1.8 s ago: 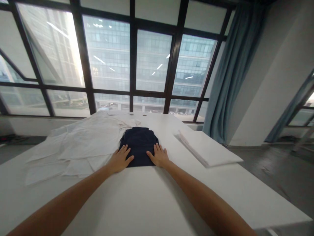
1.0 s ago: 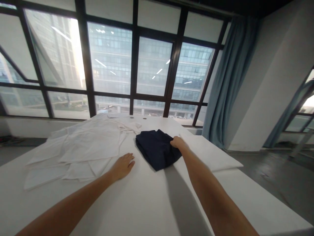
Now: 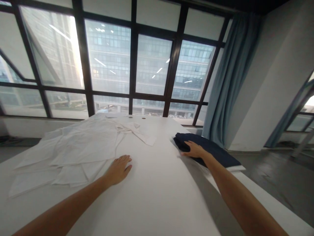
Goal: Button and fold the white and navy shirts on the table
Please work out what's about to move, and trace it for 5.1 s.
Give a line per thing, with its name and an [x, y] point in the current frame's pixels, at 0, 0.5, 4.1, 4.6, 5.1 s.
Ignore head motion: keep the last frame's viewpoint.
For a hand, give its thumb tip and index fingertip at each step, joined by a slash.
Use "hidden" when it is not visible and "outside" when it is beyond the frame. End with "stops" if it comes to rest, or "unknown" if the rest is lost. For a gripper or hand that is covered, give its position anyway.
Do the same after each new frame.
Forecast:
white button-up shirt: [86, 146] [86, 146] [132, 157] [129, 169] [126, 173]
left hand: [130, 165]/[131, 160] [130, 165]/[132, 160] [75, 125]/[77, 129] [107, 154]/[111, 149] [74, 169]/[76, 174]
right hand: [185, 151]/[186, 141] [196, 139]/[197, 140] [187, 133]/[186, 131] [152, 158]/[152, 149] [154, 163]/[155, 152]

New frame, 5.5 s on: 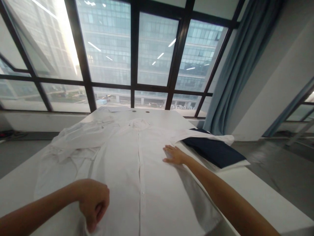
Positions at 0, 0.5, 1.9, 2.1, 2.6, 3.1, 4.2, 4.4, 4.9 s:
white button-up shirt: [142, 174] [141, 160] [142, 157] [142, 154] [143, 155] [142, 157] [142, 156] stops
left hand: [90, 229]/[95, 228] [128, 139]/[128, 141] [137, 133]/[138, 132] [140, 131]/[139, 134] [137, 129]/[138, 131] [137, 130]/[135, 136] [133, 127]/[132, 127] [141, 127]/[146, 126] [145, 122]/[143, 123]
right hand: [164, 160]/[164, 149] [152, 140]/[157, 139] [145, 126]/[145, 119] [143, 127]/[142, 129] [145, 129]/[143, 128] [145, 124]/[149, 130] [151, 132]/[153, 132] [149, 128]/[150, 128] [155, 132]/[154, 130]

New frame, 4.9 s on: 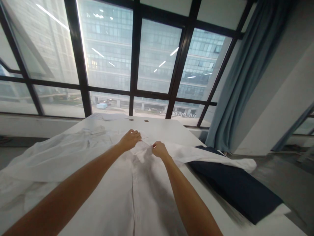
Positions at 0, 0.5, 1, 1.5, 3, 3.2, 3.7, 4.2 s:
white button-up shirt: [134, 186] [134, 184] [134, 184] [134, 189] [136, 176] [134, 177] [136, 180] [135, 181]
left hand: [140, 139]/[139, 140] [139, 138]/[139, 138] [137, 139]/[136, 139] [141, 140]/[141, 139] [127, 134]/[130, 132] [128, 135]/[126, 134] [144, 145]/[143, 141] [131, 139]/[130, 132]
right hand: [154, 152]/[152, 149] [150, 145]/[150, 146] [152, 147]/[152, 146] [149, 153]/[151, 147] [148, 134]/[147, 132] [150, 136]/[147, 136] [151, 137]/[150, 135] [150, 141]/[149, 133]

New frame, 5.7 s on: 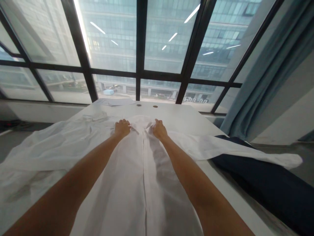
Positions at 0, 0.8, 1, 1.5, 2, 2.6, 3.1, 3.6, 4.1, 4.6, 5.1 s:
white button-up shirt: [145, 170] [145, 176] [146, 174] [145, 173] [144, 173] [144, 177] [145, 177] [147, 173] [149, 179] [150, 188] [152, 190]
left hand: [131, 125]/[130, 124] [140, 145]/[141, 146] [141, 145]/[142, 146] [145, 144]/[143, 150] [144, 145]/[142, 150] [142, 144]/[142, 150] [141, 143]/[139, 136] [139, 138]/[137, 131] [137, 153]/[135, 144] [146, 176]/[143, 184] unknown
right hand: [154, 126]/[156, 121] [145, 146]/[147, 144] [145, 147]/[146, 143] [148, 144]/[147, 148] [147, 146]/[147, 147] [146, 146]/[146, 148] [150, 142]/[151, 140] [156, 139]/[163, 132] [155, 154]/[159, 146] [151, 179]/[153, 180] [155, 178]/[154, 183]

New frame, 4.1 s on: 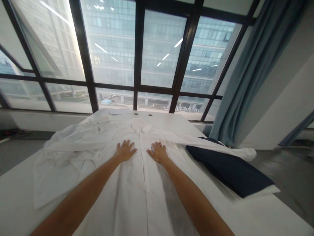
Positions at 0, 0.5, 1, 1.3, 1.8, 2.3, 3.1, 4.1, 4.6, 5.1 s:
white button-up shirt: [144, 172] [145, 175] [146, 176] [146, 175] [145, 177] [144, 177] [145, 181] [141, 179] [139, 178] [143, 180]
left hand: [135, 151]/[134, 145] [141, 166]/[139, 172] unknown
right hand: [148, 151]/[152, 146] [145, 169]/[147, 170] [148, 167]/[147, 171] [148, 166]/[147, 169] [148, 165]/[147, 167] [145, 166]/[146, 168] [149, 168]/[148, 164] [164, 156]/[166, 157] [165, 155]/[166, 157] unknown

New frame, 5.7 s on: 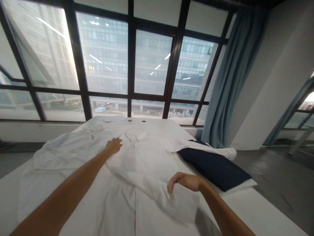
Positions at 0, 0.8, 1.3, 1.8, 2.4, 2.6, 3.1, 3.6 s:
white button-up shirt: [137, 180] [141, 175] [138, 180] [135, 179] [138, 179] [139, 180] [135, 181] [129, 194]
left hand: [121, 144]/[122, 142] [116, 136]/[116, 136] [123, 154]/[121, 148] [120, 145]/[119, 144] [125, 146]/[124, 141] [126, 158]/[126, 151] [117, 148]/[122, 150] [108, 167]/[113, 168]
right hand: [174, 186]/[170, 192] [176, 191]/[168, 180] [168, 188]/[163, 173] [147, 188]/[143, 175] [176, 142]/[178, 144] [188, 141]/[192, 143] [182, 129]/[183, 123] [138, 197]/[131, 189]

